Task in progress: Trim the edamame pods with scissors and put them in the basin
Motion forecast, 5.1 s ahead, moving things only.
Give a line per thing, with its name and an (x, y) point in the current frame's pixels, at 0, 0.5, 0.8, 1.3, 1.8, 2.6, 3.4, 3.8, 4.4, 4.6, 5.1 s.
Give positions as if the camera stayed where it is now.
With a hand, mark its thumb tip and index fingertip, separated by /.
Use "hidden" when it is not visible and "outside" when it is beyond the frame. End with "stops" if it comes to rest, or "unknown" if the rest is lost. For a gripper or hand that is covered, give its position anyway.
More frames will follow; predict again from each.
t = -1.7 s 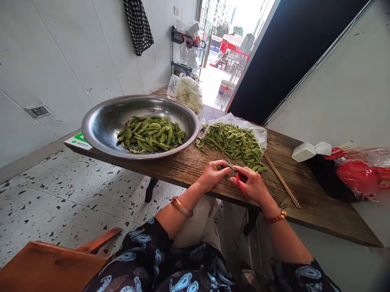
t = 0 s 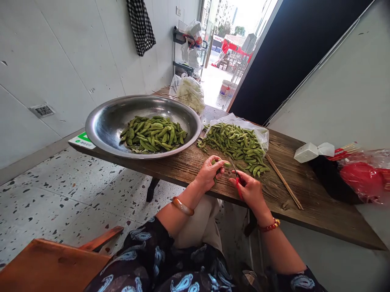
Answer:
red-handled scissors: (237, 178) (225, 174) (227, 173) (254, 176) (245, 175) (236, 179) (228, 180) (230, 183) (234, 186) (230, 185) (228, 183)
green edamame pod: (222, 163) (217, 167) (217, 169) hidden hidden hidden hidden hidden hidden hidden hidden
green edamame pod: hidden hidden hidden (240, 174) (230, 174) (221, 170) (219, 174) (219, 175) (217, 170) (217, 170) (222, 171)
left hand: (227, 162)/(220, 162) (219, 161)/(218, 158) (219, 159)/(220, 158) (229, 157)/(232, 152) (223, 169)/(224, 169) (226, 172)/(224, 173) (228, 176)/(228, 177) (227, 177)/(227, 179) (221, 170)/(215, 169) (222, 171)/(217, 170) (222, 171)/(217, 172)
right hand: (232, 179)/(233, 172) (219, 178)/(223, 165) (221, 176)/(223, 164) (245, 176)/(248, 168) (236, 178)/(240, 168) (230, 179)/(232, 167) (222, 186)/(224, 171) (225, 189)/(225, 175) (228, 191)/(230, 177) (222, 190)/(226, 176) (221, 186)/(224, 173)

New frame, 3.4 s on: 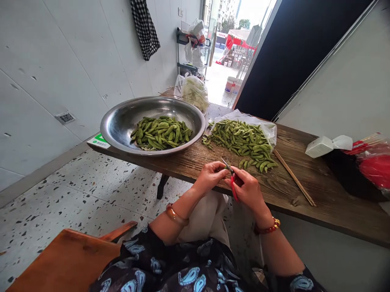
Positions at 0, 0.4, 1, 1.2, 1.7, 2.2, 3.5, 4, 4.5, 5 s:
red-handled scissors: (233, 175) (234, 178) (239, 181) (234, 179) (233, 178) (262, 177) (248, 179) (242, 175) (248, 178) (239, 172)
green edamame pod: (223, 169) (223, 170) (221, 165) (220, 165) (225, 166) (216, 164) hidden hidden hidden hidden
left hand: (232, 170)/(232, 172) (231, 172)/(231, 173) (224, 164)/(219, 164) (225, 165)/(220, 165) (225, 166)/(221, 167) (222, 157)/(220, 159) (241, 164)/(239, 166) (241, 167)/(240, 169) (235, 159)/(230, 161) (232, 158)/(227, 159)
right hand: (226, 181)/(228, 167) (229, 183)/(229, 170) (232, 185)/(235, 172) (227, 184)/(230, 171) (226, 181)/(228, 169) (260, 175)/(259, 167) (242, 182)/(244, 171) (235, 177)/(238, 167) (241, 178)/(243, 168) (232, 175)/(236, 164)

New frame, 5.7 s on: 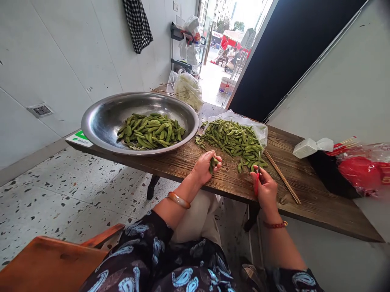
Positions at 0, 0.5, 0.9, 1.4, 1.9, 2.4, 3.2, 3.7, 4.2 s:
red-handled scissors: (258, 174) (258, 175) (258, 175) (242, 175) (236, 174) (243, 178) (235, 172) (252, 177) (263, 176)
green edamame pod: hidden (244, 163) (243, 163) (231, 163) (228, 164) (225, 160) (229, 161) (225, 160) hidden
left hand: (218, 150)/(215, 157) (244, 166)/(241, 165) (240, 167)/(238, 166) (240, 166)/(236, 165) (239, 167)/(235, 168) (234, 162)/(230, 161) (232, 159)/(227, 161) (227, 154)/(224, 159) (246, 164)/(247, 165)

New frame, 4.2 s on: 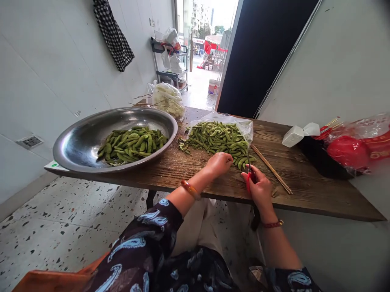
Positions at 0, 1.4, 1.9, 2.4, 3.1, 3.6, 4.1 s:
red-handled scissors: (249, 174) (225, 175) (228, 179) (228, 179) (221, 173) (225, 176) (241, 173)
green edamame pod: (233, 161) (213, 166) (215, 168) (208, 161) (212, 163) (213, 163) hidden
left hand: (231, 163)/(233, 165) (221, 166)/(221, 168) (222, 171)/(222, 171) (211, 159)/(209, 160) (214, 163)/(213, 166) (213, 162)/(213, 165) (226, 161)/(222, 167)
right hand: (243, 174)/(248, 166) (219, 178)/(221, 167) (223, 183)/(223, 172) (222, 180)/(226, 169) (214, 175)/(220, 164) (219, 178)/(222, 167) (236, 178)/(241, 169)

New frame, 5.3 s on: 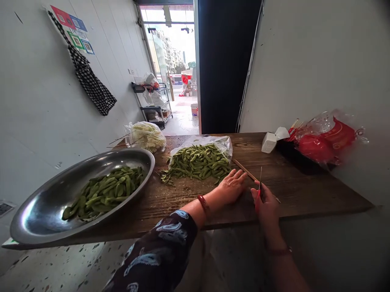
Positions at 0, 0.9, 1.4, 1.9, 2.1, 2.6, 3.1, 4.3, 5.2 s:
red-handled scissors: (260, 190) (257, 192) (255, 193) (253, 192) (250, 191) (213, 203) (212, 207) (211, 208) (206, 204)
green edamame pod: hidden hidden (185, 178) (175, 182) (171, 185) (189, 187) (192, 195) (195, 203) (192, 197)
right hand: (253, 190)/(255, 182) (251, 191)/(254, 184) (249, 194)/(254, 185) (246, 195)/(252, 186) (242, 195)/(249, 186) (208, 208)/(212, 195) (206, 213)/(211, 198) (207, 215)/(207, 200) (199, 209)/(204, 194)

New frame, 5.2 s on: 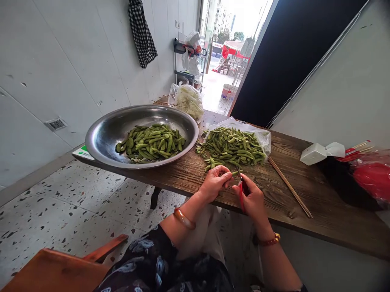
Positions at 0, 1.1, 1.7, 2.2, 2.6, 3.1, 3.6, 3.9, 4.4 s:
red-handled scissors: (241, 185) (228, 180) (250, 181) (243, 189) (242, 189) (242, 189) (246, 190) (240, 188) (236, 183)
green edamame pod: (233, 174) (222, 170) hidden hidden hidden hidden hidden hidden hidden
green edamame pod: hidden hidden (235, 181) (233, 174) (232, 177) (230, 178) (229, 173) (228, 173) (226, 171)
left hand: (234, 173)/(230, 175) (221, 165)/(221, 168) (232, 173)/(236, 172) (237, 175)/(237, 178) (242, 181)/(242, 183) (240, 181)/(239, 183) (229, 168)/(224, 169) stops
right hand: (234, 187)/(238, 175) (225, 186)/(227, 174) (241, 185)/(243, 176) (238, 191)/(240, 180) (235, 192)/(239, 178) (237, 193)/(238, 181) (240, 194)/(243, 182) (234, 192)/(238, 179) (229, 186)/(235, 175)

